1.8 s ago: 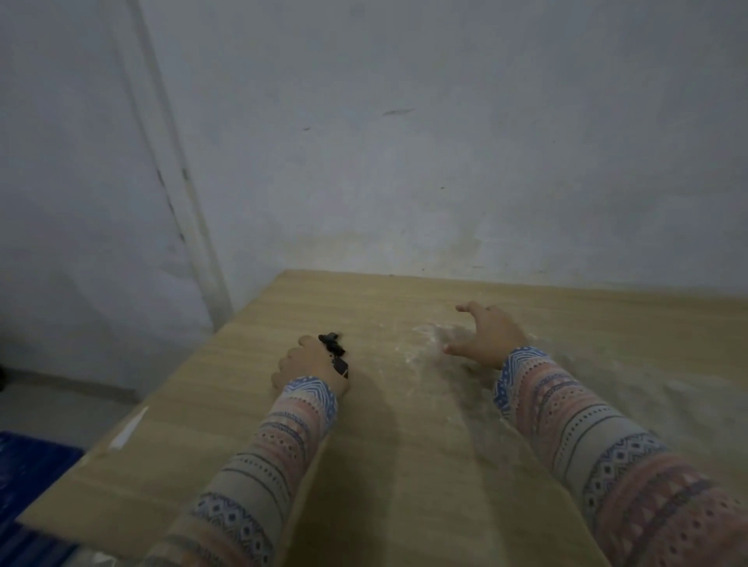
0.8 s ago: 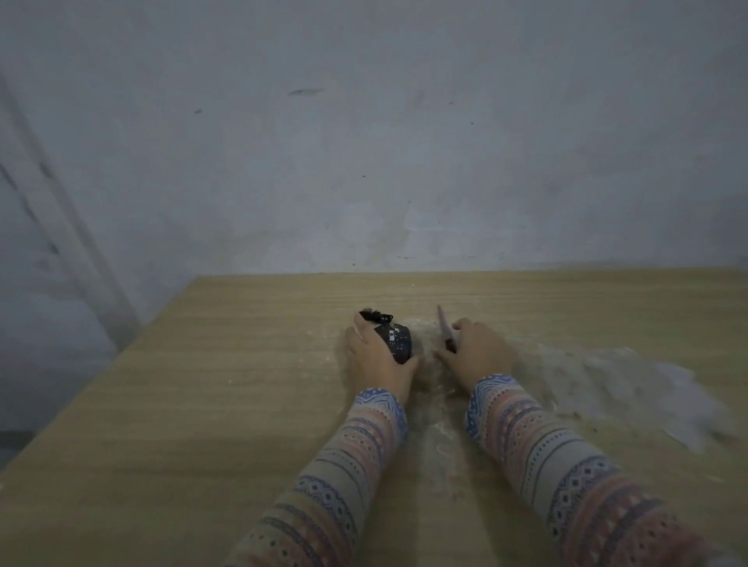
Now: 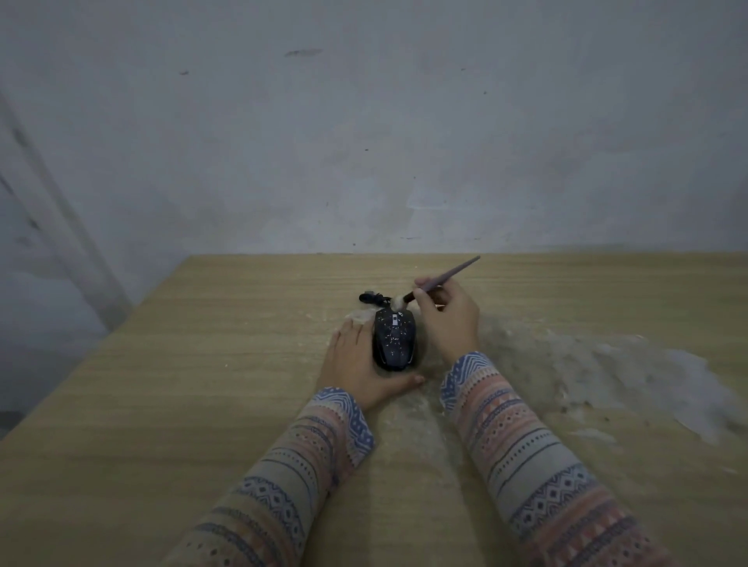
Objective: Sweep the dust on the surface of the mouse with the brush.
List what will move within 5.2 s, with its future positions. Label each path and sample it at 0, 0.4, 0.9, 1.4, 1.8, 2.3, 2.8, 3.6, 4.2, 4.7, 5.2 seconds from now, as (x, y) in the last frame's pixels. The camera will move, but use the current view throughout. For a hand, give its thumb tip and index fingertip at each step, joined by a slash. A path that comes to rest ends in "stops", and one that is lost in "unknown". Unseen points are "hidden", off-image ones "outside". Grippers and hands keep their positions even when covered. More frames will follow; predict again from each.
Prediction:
makeup brush with mauve handle: (438, 281) (440, 301) (446, 298) (443, 292) (448, 291) (446, 291) (451, 287) (458, 284) (444, 288) (453, 289) (424, 294)
left hand: (426, 377)/(379, 312) (423, 376)/(376, 312) (421, 369)/(376, 312) (420, 368)/(377, 312) (418, 368)/(375, 313) (420, 367)/(377, 312) (420, 368)/(377, 313) (422, 368)/(379, 314) (422, 368)/(379, 312) (422, 368)/(380, 314) (416, 359)/(376, 313)
right hand: (417, 289)/(416, 282) (427, 294)/(420, 296) (438, 288)/(431, 295) (435, 289)/(437, 287) (447, 280)/(436, 289) (444, 279)/(438, 288) (450, 275)/(443, 284) (455, 273)/(447, 283) (439, 279)/(435, 282) (452, 281)/(445, 283) (420, 291)/(415, 291)

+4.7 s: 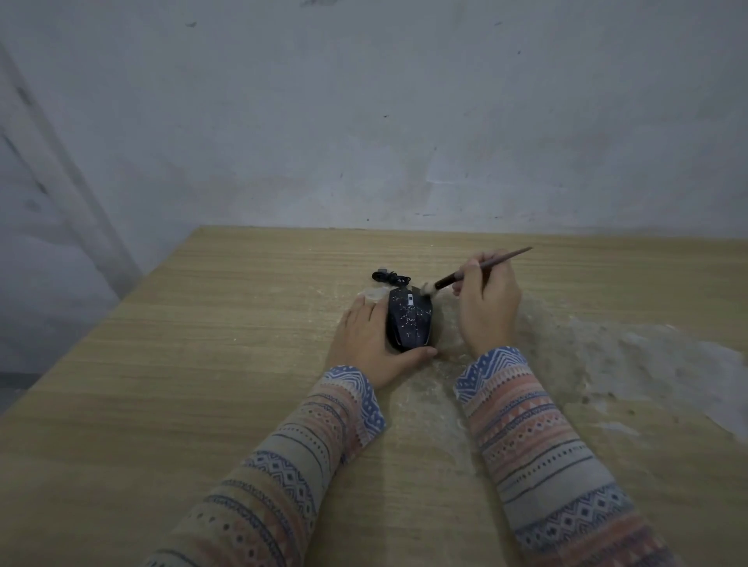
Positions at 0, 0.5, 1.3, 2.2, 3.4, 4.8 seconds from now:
makeup brush with mauve handle: (473, 269) (442, 274) (437, 270) (439, 265) (424, 275) (468, 267)
right hand: (473, 260)/(465, 263) (438, 270)/(433, 270) (437, 261)/(426, 269) (446, 249)/(434, 260) (430, 264)/(417, 272) (472, 249)/(461, 258)

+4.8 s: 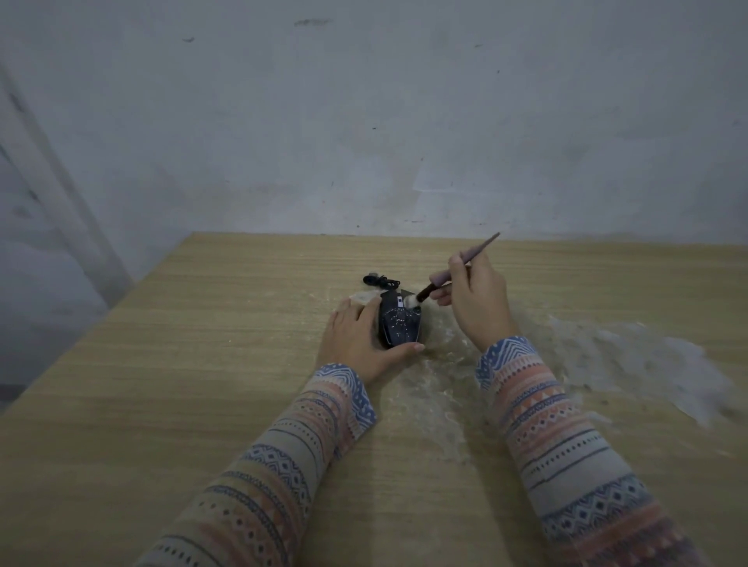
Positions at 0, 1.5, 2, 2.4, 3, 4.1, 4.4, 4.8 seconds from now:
makeup brush with mauve handle: (453, 269) (417, 279) (413, 280) (429, 274) (429, 298) (457, 296) (454, 298) (432, 314)
left hand: (424, 345)/(378, 294) (423, 347)/(378, 296) (416, 349)/(376, 297) (409, 355)/(380, 297) (409, 357)/(379, 297) (411, 360)/(379, 297) stops
right hand: (457, 253)/(447, 260) (408, 282)/(401, 280) (409, 283)/(397, 284) (422, 280)/(411, 279) (423, 301)/(413, 301) (447, 294)/(439, 298) (443, 295)/(436, 301) (423, 313)/(417, 317)

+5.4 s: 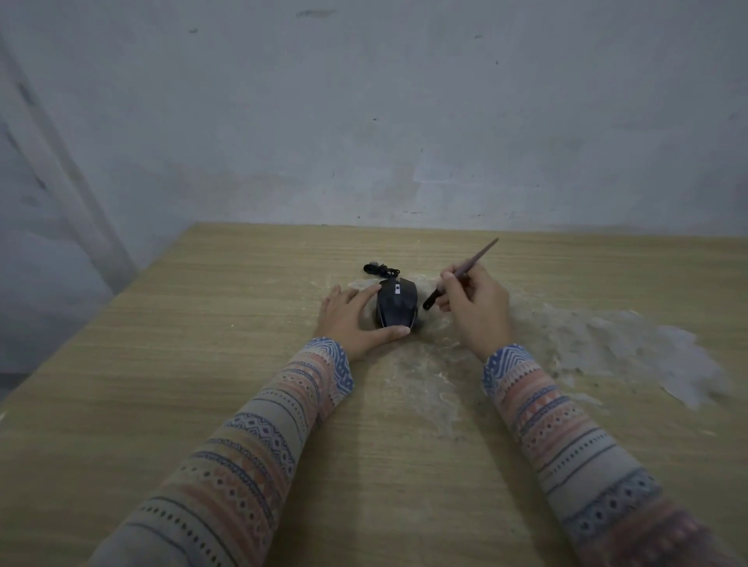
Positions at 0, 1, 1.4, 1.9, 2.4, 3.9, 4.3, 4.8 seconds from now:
makeup brush with mauve handle: (458, 275) (458, 254) (448, 268) (437, 278) (449, 262) (433, 240) (434, 242) (407, 243)
left hand: (406, 330)/(377, 284) (406, 333)/(380, 285) (406, 336)/(379, 284) (406, 348)/(379, 284) (407, 340)/(378, 285) (406, 331)/(378, 285) stops
right hand: (448, 272)/(443, 274) (454, 247)/(448, 252) (443, 260)/(438, 268) (425, 274)/(423, 280) (439, 255)/(435, 259) (430, 233)/(425, 238) (430, 232)/(429, 238) (403, 238)/(399, 242)

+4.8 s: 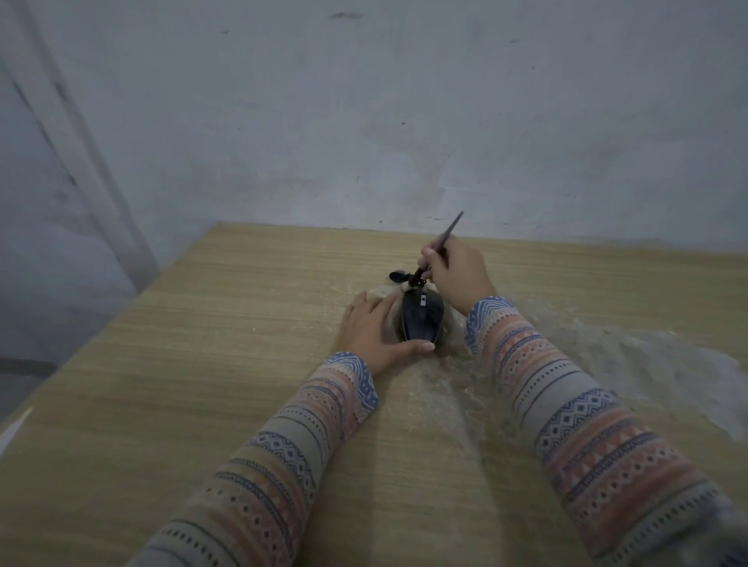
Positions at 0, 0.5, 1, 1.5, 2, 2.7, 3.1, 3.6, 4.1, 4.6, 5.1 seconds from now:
makeup brush with mauve handle: (435, 251) (413, 255) (399, 260) (398, 262) (405, 261) (426, 257) (433, 258) (444, 297) (448, 302) (474, 317) (476, 324)
left hand: (431, 343)/(395, 290) (433, 345)/(384, 292) (434, 344)/(383, 292) (434, 345)/(386, 296) (435, 345)/(384, 295) (435, 351)/(392, 293) (435, 352)/(399, 292) (436, 367)/(410, 293) (435, 367)/(409, 294) (408, 317)/(408, 297) (417, 320)/(411, 296)
right hand: (430, 247)/(426, 251) (407, 251)/(404, 257) (391, 256)/(391, 263) (390, 259)/(390, 266) (395, 257)/(395, 264) (418, 254)/(415, 261) (424, 257)/(418, 261) (434, 284)/(432, 293) (440, 290)/(437, 297) (464, 307)/(459, 311) (467, 314)/(461, 316)

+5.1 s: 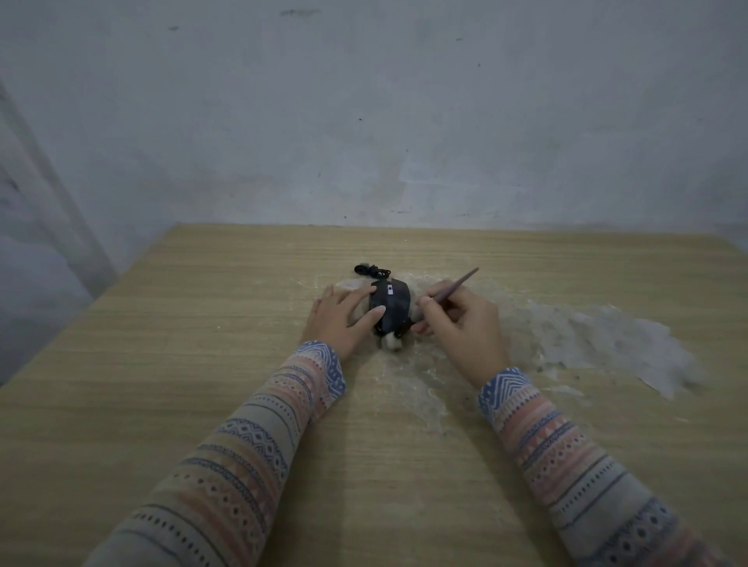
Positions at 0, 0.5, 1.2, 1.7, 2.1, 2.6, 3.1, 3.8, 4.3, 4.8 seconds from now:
makeup brush with mauve handle: (432, 306) (448, 301) (457, 277) (428, 261) (420, 257) (445, 263) (414, 273) (444, 255) (444, 259) (447, 261)
left hand: (380, 308)/(375, 286) (381, 307)/(374, 286) (381, 307)/(375, 286) (381, 307)/(374, 285) (381, 307)/(375, 286) (394, 320)/(356, 287) (400, 340)/(356, 291) (425, 317)/(369, 304) (391, 316)/(375, 297) (382, 309)/(380, 282)
right hand: (424, 298)/(419, 300) (442, 294)/(437, 294) (454, 269)/(449, 267) (424, 261)/(416, 256) (418, 254)/(410, 253) (442, 260)/(434, 257) (412, 271)/(400, 271) (444, 246)/(434, 251) (445, 245)/(434, 258) (448, 247)/(439, 258)

